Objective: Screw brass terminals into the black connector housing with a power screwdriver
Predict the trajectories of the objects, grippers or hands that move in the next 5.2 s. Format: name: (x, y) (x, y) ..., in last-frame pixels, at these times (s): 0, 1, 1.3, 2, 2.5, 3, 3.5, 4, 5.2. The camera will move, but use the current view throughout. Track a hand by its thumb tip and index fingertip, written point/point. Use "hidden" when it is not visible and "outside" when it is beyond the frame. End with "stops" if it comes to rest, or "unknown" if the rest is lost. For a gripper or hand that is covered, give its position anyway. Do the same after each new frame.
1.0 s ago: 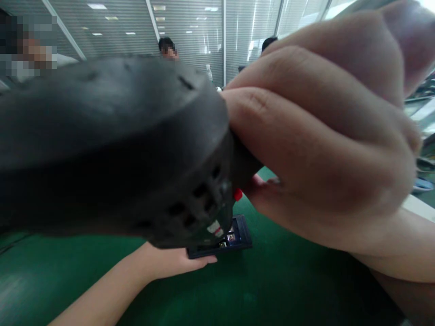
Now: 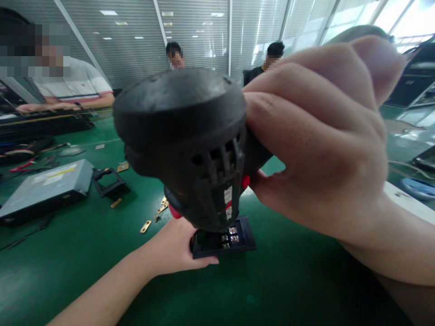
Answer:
black and red power screwdriver: (200, 145) (207, 150) (217, 157) (225, 166) (227, 163) (226, 161) (226, 161) (227, 160) (227, 165)
left hand: (217, 264)/(220, 228) (219, 264)/(224, 222) (221, 273)/(226, 221) (220, 279)/(228, 217) (221, 273)/(228, 221) (221, 272)/(228, 222) (221, 274)/(229, 219) (221, 274)/(228, 222) (220, 278)/(229, 222)

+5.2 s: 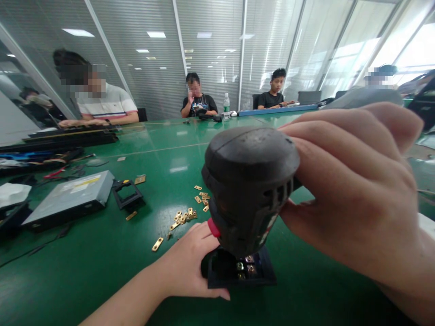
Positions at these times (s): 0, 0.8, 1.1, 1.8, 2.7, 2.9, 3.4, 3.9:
black and red power screwdriver: (250, 186) (246, 190) (245, 190) (246, 189) (248, 201) (246, 193) (244, 169) (244, 180)
black connector housing: (241, 270) (240, 270) (239, 269) (239, 269) (241, 270) (236, 267) (225, 244) (226, 245)
left hand: (232, 308)/(242, 243) (232, 311)/(244, 245) (231, 309)/(242, 246) (231, 316)/(236, 250) (239, 303)/(242, 248) (233, 293)/(235, 251) (222, 261)/(220, 232) (222, 259)/(221, 233)
right hand: (285, 165)/(263, 158) (281, 167)/(261, 160) (285, 166)/(262, 161) (284, 166)/(258, 158) (286, 169)/(268, 168) (288, 164)/(269, 165) (274, 166)/(264, 150) (277, 169)/(259, 158)

